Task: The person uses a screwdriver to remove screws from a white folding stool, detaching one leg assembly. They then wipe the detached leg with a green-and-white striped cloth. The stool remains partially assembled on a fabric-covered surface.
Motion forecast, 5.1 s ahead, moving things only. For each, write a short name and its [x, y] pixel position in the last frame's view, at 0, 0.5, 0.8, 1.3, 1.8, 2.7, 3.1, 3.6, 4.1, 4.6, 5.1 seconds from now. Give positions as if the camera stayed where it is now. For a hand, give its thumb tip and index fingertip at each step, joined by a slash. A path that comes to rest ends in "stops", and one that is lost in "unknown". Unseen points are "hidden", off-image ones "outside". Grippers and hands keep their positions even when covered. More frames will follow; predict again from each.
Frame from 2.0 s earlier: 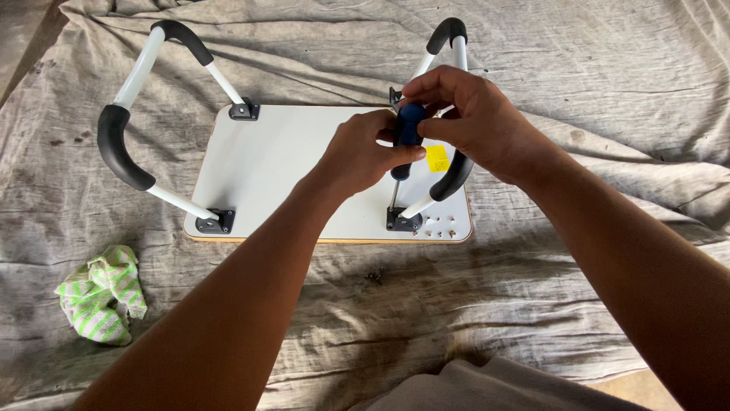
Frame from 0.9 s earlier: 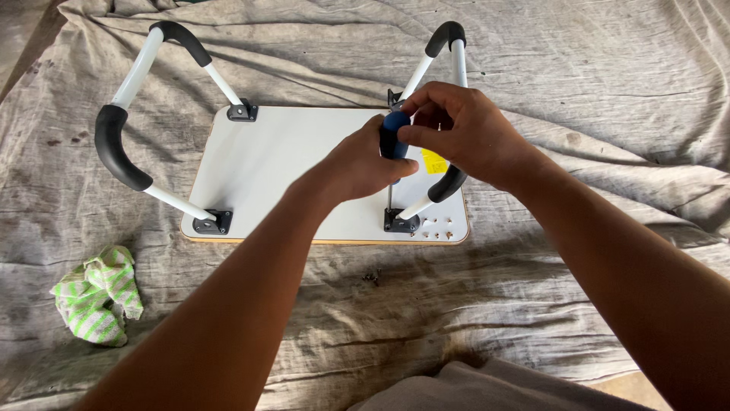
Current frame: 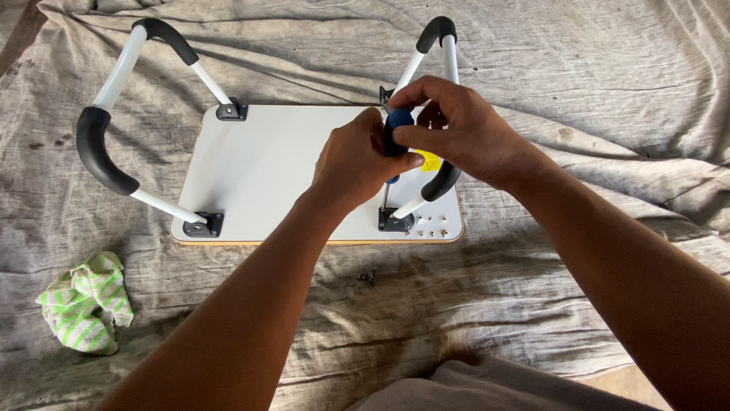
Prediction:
left hand: [419, 164]/[388, 144] [418, 164]/[394, 141] [422, 170]/[397, 140] [420, 161]/[382, 146] [422, 165]/[396, 153] [418, 167]/[395, 140] [422, 165]/[386, 149] [419, 161]/[393, 142] [415, 166]/[396, 147] [419, 159]/[402, 142] [415, 158]/[403, 132]
right hand: [400, 138]/[398, 113] [413, 128]/[397, 109] [395, 134]/[399, 119] [391, 142]/[398, 123] [394, 131]/[401, 112] [396, 119]/[381, 108] [397, 131]/[392, 116] [393, 140]/[395, 114] [402, 133]/[401, 109] [405, 122]/[401, 103] [406, 119]/[397, 96]

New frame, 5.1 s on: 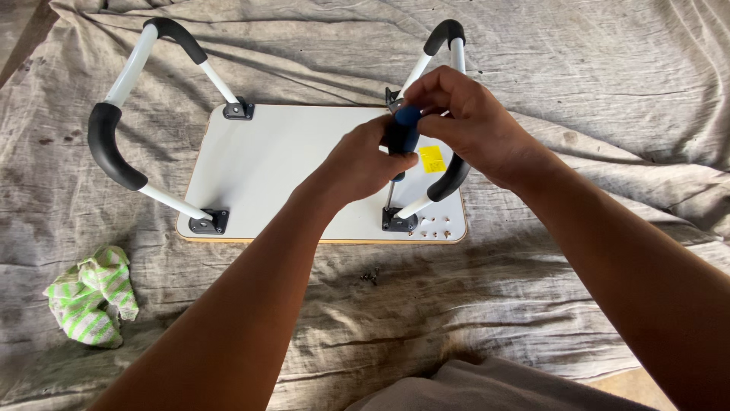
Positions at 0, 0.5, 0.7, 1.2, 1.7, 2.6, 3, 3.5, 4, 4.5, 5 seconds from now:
blue and black screwdriver: [400, 146] [392, 150] [396, 150] [397, 152] [392, 150] [399, 144] [393, 142] [397, 148] [396, 153] [401, 150] [385, 155]
left hand: [418, 159]/[406, 134] [414, 167]/[395, 149] [416, 163]/[395, 148] [409, 165]/[394, 121] [420, 164]/[386, 110] [419, 152]/[396, 130] [407, 151]/[395, 117] [409, 160]/[394, 133] [420, 165]/[399, 143] [405, 167]/[396, 136] [414, 172]/[385, 166]
right hand: [410, 121]/[401, 99] [402, 129]/[386, 107] [405, 128]/[400, 97] [404, 128]/[390, 111] [402, 125]/[389, 107] [406, 121]/[409, 105] [404, 125]/[390, 97] [408, 124]/[388, 107] [394, 132]/[391, 101] [410, 126]/[391, 107] [397, 143]/[397, 123]

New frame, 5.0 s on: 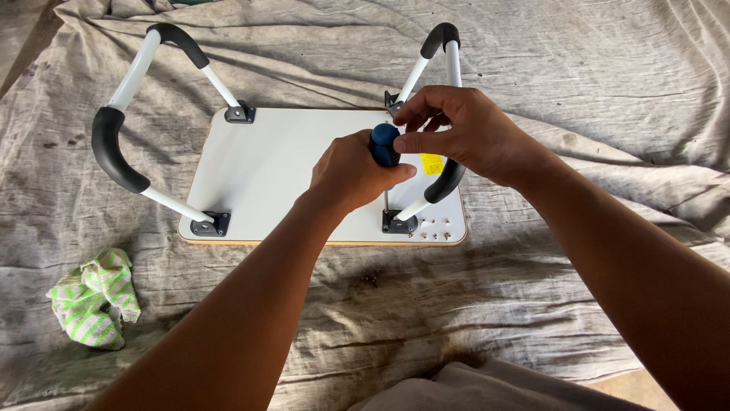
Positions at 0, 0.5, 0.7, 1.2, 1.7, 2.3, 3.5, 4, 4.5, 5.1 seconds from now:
blue and black screwdriver: [387, 156] [394, 156] [400, 152] [391, 155] [396, 159] [406, 146] [377, 117] [395, 92] [455, 105] [431, 150]
white U-shaped stool leg with black corner pads: [454, 74] [454, 74] [454, 74] [454, 74] [454, 74] [454, 74] [428, 112] [387, 73] [306, 120] [310, 117]
left hand: [415, 173]/[386, 168] [416, 180]/[378, 177] [413, 170]/[399, 154] [409, 169]/[379, 178] [403, 195]/[383, 178] [388, 207]/[387, 206] [432, 194]/[391, 164] [406, 171]/[392, 182] [326, 188]/[326, 203] [385, 149]/[374, 131]
right hand: [398, 145]/[399, 125] [398, 145]/[392, 122] [411, 129]/[392, 111] [392, 146]/[391, 122] [397, 142]/[391, 116] [413, 121]/[411, 103] [417, 60]/[415, 63] [456, 38]/[449, 46] [480, 59]/[481, 53] [440, 118]/[442, 104]

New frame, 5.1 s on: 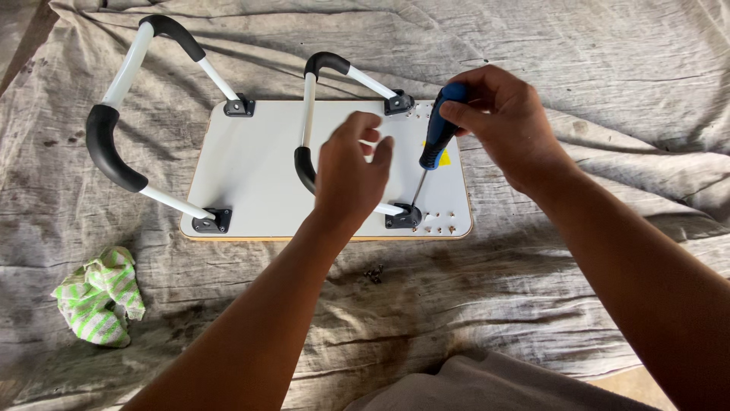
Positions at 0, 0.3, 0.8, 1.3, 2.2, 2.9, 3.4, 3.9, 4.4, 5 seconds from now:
left hand: [389, 142]/[377, 122] [432, 155]/[420, 125] [438, 154]/[432, 138] [437, 160]/[429, 144] [457, 149]/[435, 120] [461, 145]/[439, 130] [464, 136]/[442, 122] [457, 151]/[420, 124] [466, 138]/[426, 121] [464, 151]/[423, 132]
right hand: [447, 108]/[449, 93] [436, 118]/[441, 101] [434, 122]/[441, 101] [435, 116]/[438, 108] [433, 115]/[423, 108] [443, 106]/[434, 105] [445, 103]/[431, 97] [429, 110]/[438, 106] [427, 117]/[449, 110] [429, 115]/[441, 107]

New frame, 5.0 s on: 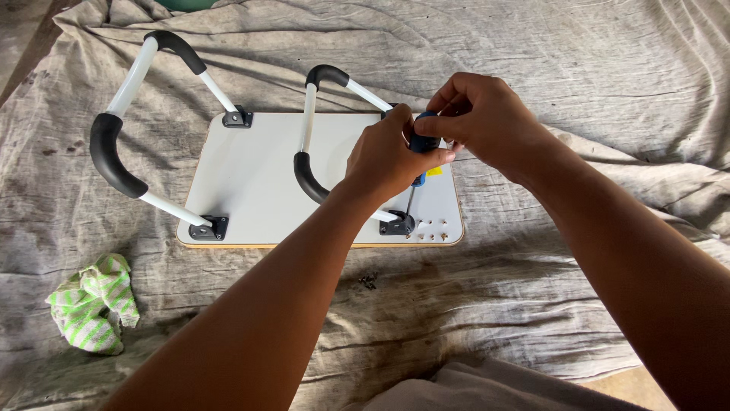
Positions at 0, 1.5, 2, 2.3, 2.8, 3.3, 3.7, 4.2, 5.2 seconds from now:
left hand: [453, 159]/[414, 141] [437, 145]/[432, 126] [445, 158]/[428, 131] [447, 164]/[413, 144] [437, 158]/[418, 142] [443, 145]/[420, 131] [445, 147]/[427, 116] [448, 153]/[419, 130] [441, 162]/[408, 140]
right hand: [420, 125]/[431, 118] [422, 122]/[410, 112] [427, 121]/[416, 112] [418, 121]/[424, 109] [426, 111]/[426, 99] [430, 116]/[430, 101] [429, 117]/[422, 105] [419, 127]/[420, 115] [416, 131]/[416, 112]

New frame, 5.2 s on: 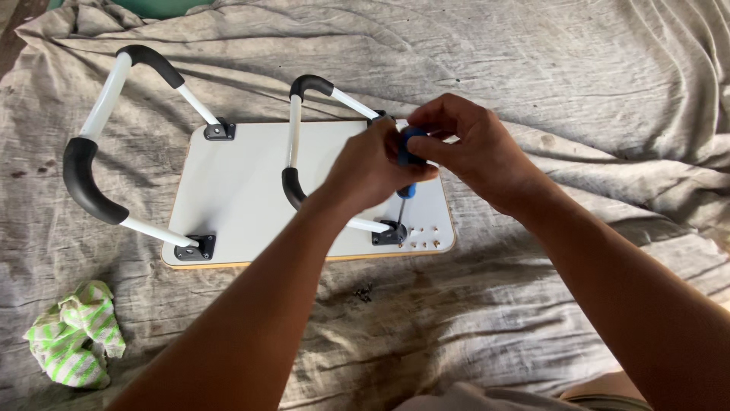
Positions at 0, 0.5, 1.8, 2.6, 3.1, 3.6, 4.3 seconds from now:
blue and black screwdriver: [409, 166] [410, 170] [412, 165] [414, 166] [382, 160] [381, 155] [347, 162]
left hand: [437, 174]/[402, 150] [434, 158]/[413, 123] [439, 173]/[405, 155] [441, 172]/[420, 140] [410, 149]/[374, 146] [407, 140]/[376, 144] [344, 123]/[337, 147]
right hand: [411, 145]/[410, 124] [405, 136]/[404, 128] [411, 144]/[412, 119] [417, 146]/[409, 134] [420, 208]/[413, 201] [410, 230]/[405, 221] [409, 230]/[407, 234]

